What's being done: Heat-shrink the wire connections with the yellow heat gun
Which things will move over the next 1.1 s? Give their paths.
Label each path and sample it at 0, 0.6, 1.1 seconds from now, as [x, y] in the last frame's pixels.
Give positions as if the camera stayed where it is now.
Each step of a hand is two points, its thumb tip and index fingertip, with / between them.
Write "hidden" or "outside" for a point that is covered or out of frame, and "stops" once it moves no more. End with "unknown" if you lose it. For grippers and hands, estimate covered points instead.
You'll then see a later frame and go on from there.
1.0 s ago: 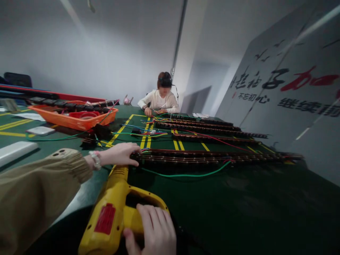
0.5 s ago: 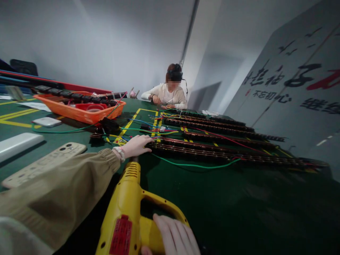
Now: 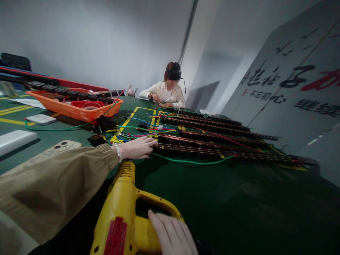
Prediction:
left hand: [150, 156]/[151, 153] [155, 160]/[160, 157] [159, 157]/[157, 157]

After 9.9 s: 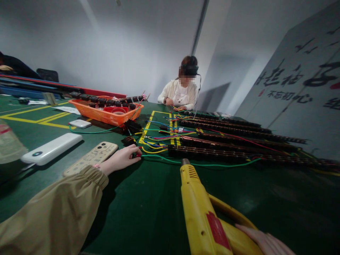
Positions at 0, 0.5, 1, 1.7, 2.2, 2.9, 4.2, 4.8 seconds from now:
yellow heat gun: hidden hidden [154, 205] [138, 202] [169, 204] [202, 214] [135, 205] [175, 204]

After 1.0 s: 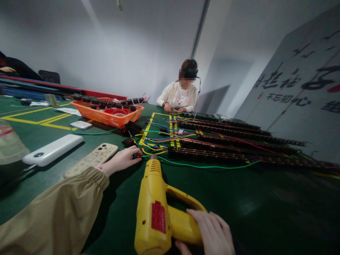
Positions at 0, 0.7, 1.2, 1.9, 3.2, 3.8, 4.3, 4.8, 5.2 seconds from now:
yellow heat gun: [155, 207] [139, 203] [170, 206] [202, 216] [136, 206] [175, 206] [197, 213] [177, 214] [149, 211]
left hand: [141, 159]/[141, 157] [137, 159]/[143, 156] [141, 159]/[143, 155] [139, 157]/[139, 156] [139, 158]/[139, 156] [138, 158]/[139, 157] [138, 159]/[135, 158] [140, 160]/[133, 161] [139, 160]/[135, 161]
right hand: [181, 237]/[190, 212] [169, 233]/[174, 205] [200, 235]/[205, 211] [239, 238]/[235, 226] [159, 236]/[170, 209] [208, 237]/[211, 214] [230, 243]/[235, 228] [204, 245]/[214, 226] [176, 241]/[185, 218]

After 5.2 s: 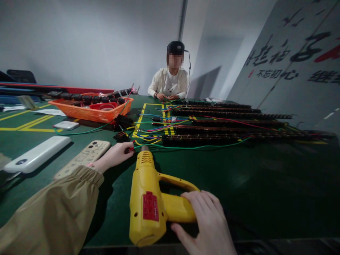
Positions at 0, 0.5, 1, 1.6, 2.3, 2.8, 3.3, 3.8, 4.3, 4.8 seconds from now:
yellow heat gun: [148, 198] [137, 200] [137, 200] [159, 194] [160, 190] [160, 187] [138, 192] [126, 193] [135, 200] [166, 192]
left hand: [134, 152]/[129, 154] [133, 152]/[134, 153] [132, 151]/[133, 152] [134, 150]/[136, 150] [136, 149]/[137, 150] [135, 151]/[136, 151] stops
right hand: [175, 220]/[182, 198] [165, 221]/[173, 199] [166, 220]/[175, 198] [187, 218]/[195, 197] unknown

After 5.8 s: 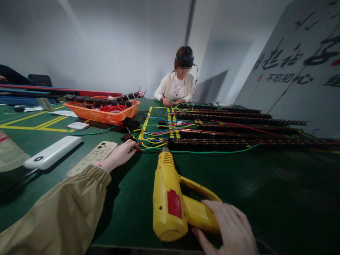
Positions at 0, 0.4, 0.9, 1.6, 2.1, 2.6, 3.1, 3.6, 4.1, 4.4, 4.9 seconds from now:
yellow heat gun: [170, 196] [147, 196] [138, 195] [161, 195] [180, 197] [171, 196] [148, 198] [139, 200] [163, 196] [178, 196] [185, 197]
left hand: [136, 150]/[138, 150] [137, 151]/[139, 151] [136, 152]/[139, 150] [140, 151]/[138, 151] [141, 152]/[138, 152] [142, 154]/[139, 154] [142, 152]/[142, 153] [138, 154]/[142, 153] [141, 153]/[143, 153] stops
right hand: [198, 225]/[205, 204] [175, 221]/[180, 199] [160, 220]/[168, 202] [184, 220]/[192, 201] [207, 221]/[211, 204] [196, 221]/[199, 205] [168, 223]/[175, 206] [157, 229]/[170, 205] [185, 222]/[193, 202] [200, 221]/[208, 204] [207, 224]/[218, 208]

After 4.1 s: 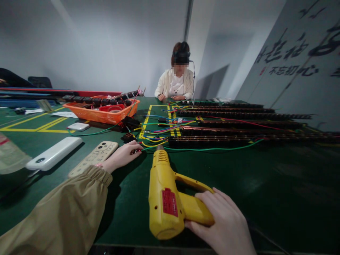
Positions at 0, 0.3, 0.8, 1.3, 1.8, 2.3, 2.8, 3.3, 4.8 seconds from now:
yellow heat gun: [165, 195] [179, 194] [186, 195] [176, 193] [153, 196] [143, 198] [142, 198] [170, 198] [147, 200]
left hand: [142, 152]/[143, 151] [142, 152]/[143, 151] [142, 152]/[142, 151] [142, 152]/[141, 153] [142, 152]/[142, 153] [141, 151]/[142, 153] [139, 151]/[145, 147] [140, 149]/[138, 152] [141, 153]/[137, 158]
right hand: [187, 220]/[195, 200] [202, 219]/[210, 202] [210, 222]/[220, 205] [198, 220]/[206, 205] [172, 221]/[183, 204] [163, 223]/[173, 206] [162, 224]/[174, 204] [193, 220]/[201, 201] [180, 225]/[177, 203]

